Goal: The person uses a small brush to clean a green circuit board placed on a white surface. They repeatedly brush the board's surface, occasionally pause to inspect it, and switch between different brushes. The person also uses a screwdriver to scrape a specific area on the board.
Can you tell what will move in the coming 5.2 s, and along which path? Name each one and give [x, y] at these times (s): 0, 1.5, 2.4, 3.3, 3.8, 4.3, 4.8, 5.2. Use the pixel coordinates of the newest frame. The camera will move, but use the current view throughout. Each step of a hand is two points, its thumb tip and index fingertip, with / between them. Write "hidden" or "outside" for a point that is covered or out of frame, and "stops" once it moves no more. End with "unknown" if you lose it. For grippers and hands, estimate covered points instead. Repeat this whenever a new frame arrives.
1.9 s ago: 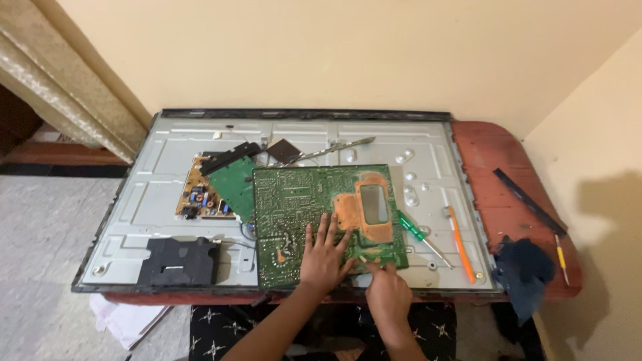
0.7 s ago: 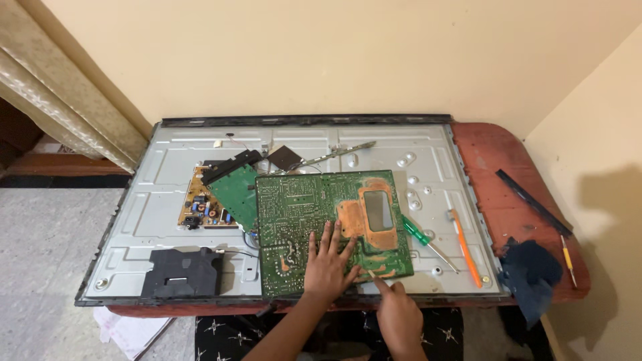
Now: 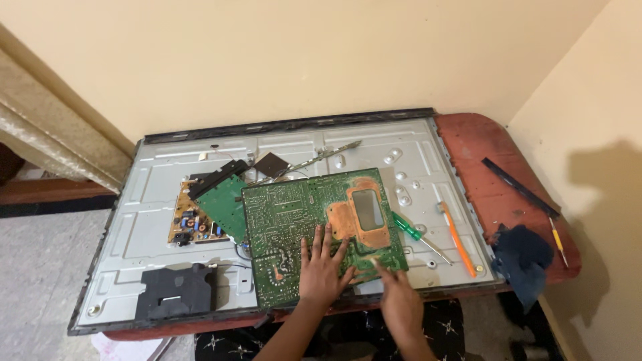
small red and black scraper tool: [384, 272] [373, 270] [371, 273] [373, 277] [368, 264] [366, 266] [368, 276] [367, 268]
right hand: [389, 280]/[380, 260] [381, 283]/[369, 261] [379, 284]/[362, 266] [378, 288]/[363, 262] [376, 279]/[361, 258] [374, 277]/[360, 257] [372, 278]/[356, 257] [369, 274]/[358, 256]

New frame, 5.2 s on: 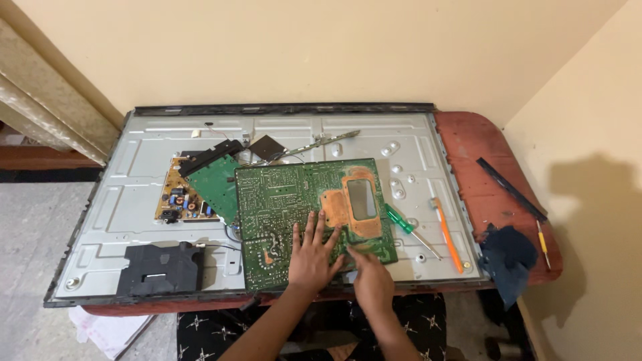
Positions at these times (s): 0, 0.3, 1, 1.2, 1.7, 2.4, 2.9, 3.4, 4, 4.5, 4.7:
large green circuit board: [314, 223] [314, 223] [315, 223] [314, 224] [312, 226] [328, 228] [323, 222] [323, 223] [321, 221] stops
orange toothbrush: [447, 235] [447, 235] [447, 235] [447, 235] [447, 235] [447, 235] [447, 235] [453, 230] [446, 226] [361, 268] [386, 261]
small red and black scraper tool: [358, 258] [372, 252] [370, 267] [391, 260] [511, 270] [482, 236] [438, 223] [431, 224] stops
left hand: [343, 256]/[338, 223] [345, 255]/[339, 223] [346, 255]/[340, 225] [345, 255]/[339, 223] [344, 257]/[336, 226] [342, 262]/[332, 220] [256, 239]/[236, 214] [233, 244]/[224, 228] [245, 253]/[230, 239] [313, 213]/[302, 188] [313, 216]/[303, 190]
right hand: [359, 264]/[350, 246] [373, 258]/[372, 246] [375, 276]/[365, 258] [389, 270]/[381, 252] [499, 280]/[525, 259] [482, 250]/[478, 225] [439, 229]/[431, 219] [459, 246]/[472, 236] [459, 241]/[457, 234] [393, 294]/[379, 275] [405, 301]/[389, 275]

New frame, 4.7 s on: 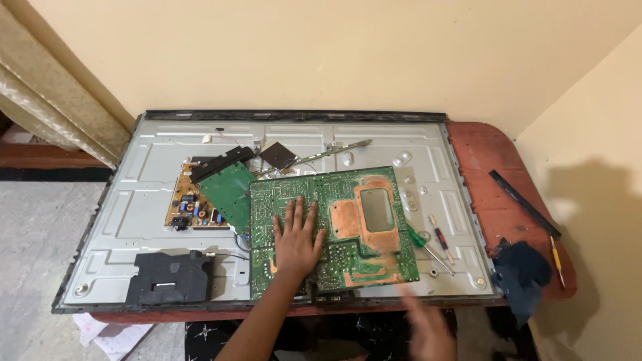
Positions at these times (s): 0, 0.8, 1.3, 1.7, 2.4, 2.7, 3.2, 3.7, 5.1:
orange toothbrush: [399, 281] [436, 271] [426, 249] [383, 212] [348, 220] [464, 207] [488, 224] [472, 244] [472, 244]
small red and black scraper tool: [441, 239] [441, 239] [441, 239] [441, 239] [441, 239] [441, 239] [441, 239] [463, 240] [390, 269]
left hand: [323, 230]/[312, 203] [322, 233]/[311, 206] [323, 232]/[312, 205] [322, 233]/[311, 206] [324, 230]/[313, 203] [324, 231]/[313, 204] [330, 229]/[318, 202] [337, 231]/[327, 205] [339, 231]/[329, 200]
right hand: [416, 319]/[400, 292] [437, 300]/[428, 272] [436, 280]/[426, 250] [394, 231]/[384, 204] [373, 248]/[356, 229] [463, 230]/[461, 209] [451, 241]/[458, 222] [459, 240]/[458, 230] [376, 264]/[371, 263]

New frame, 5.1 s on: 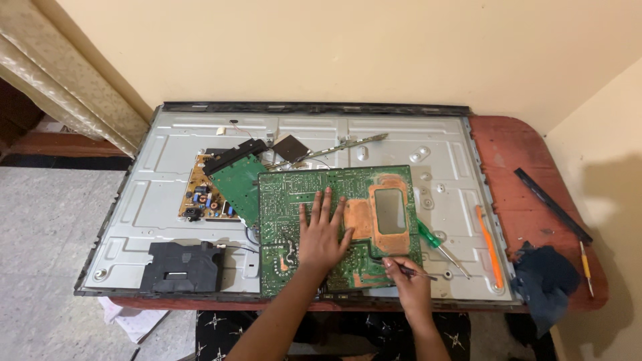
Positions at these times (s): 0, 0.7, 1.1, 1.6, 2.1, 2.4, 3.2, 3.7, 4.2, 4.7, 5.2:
small red and black scraper tool: [403, 268] [394, 277] [383, 283] [383, 288] [382, 284] [379, 281] [380, 276] [380, 293] [381, 289] [383, 291] [394, 287]
left hand: [351, 228]/[341, 196] [348, 223]/[342, 199] [359, 232]/[349, 201] [364, 240]/[353, 205] [361, 232]/[355, 203] stops
right hand: [389, 262]/[384, 260] [393, 286]/[393, 263] [390, 298]/[375, 270] [391, 306]/[376, 274] [389, 301]/[376, 271] [387, 300]/[373, 267] [384, 288]/[374, 262] [389, 306]/[375, 276] [385, 305]/[375, 279] [389, 297]/[378, 274] [394, 298]/[383, 275]

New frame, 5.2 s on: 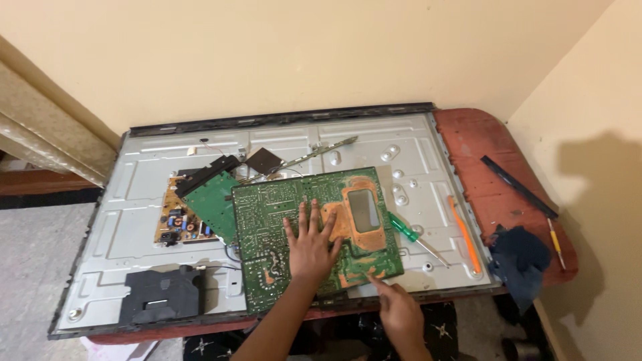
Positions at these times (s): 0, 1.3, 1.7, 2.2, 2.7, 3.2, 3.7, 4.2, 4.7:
small red and black scraper tool: [379, 285] [403, 276] [381, 281] [388, 272] [390, 257] [368, 258] [366, 257] [366, 261] [373, 257]
right hand: [380, 296]/[368, 274] [394, 288]/[384, 269] [385, 286]/[375, 268] [386, 281]/[376, 261] [393, 263]/[391, 249] [375, 267]/[362, 251] [373, 276]/[361, 256] [373, 271]/[360, 254] [374, 265]/[363, 250]

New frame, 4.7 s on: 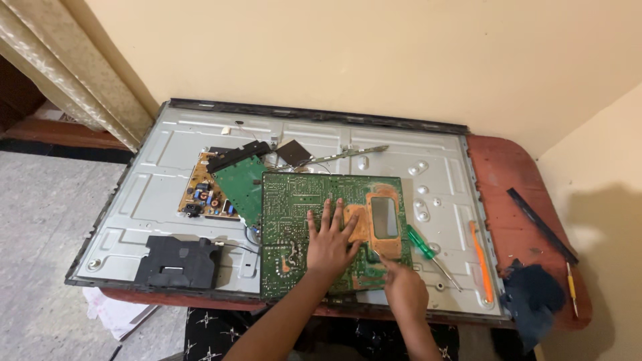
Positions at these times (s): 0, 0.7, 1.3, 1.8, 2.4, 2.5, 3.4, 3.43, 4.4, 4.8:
small red and black scraper tool: [388, 265] [381, 262] [378, 266] [379, 261] [379, 259] [380, 267] [382, 260] [382, 259] [378, 266] [492, 280]
right hand: [388, 273]/[379, 257] [382, 277]/[374, 251] [377, 276]/[371, 250] [383, 275]/[373, 253] [386, 279]/[376, 258] [384, 277]/[375, 255] [385, 284]/[376, 259] [384, 282]/[376, 258] [383, 283]/[377, 266] [474, 274]/[490, 273]

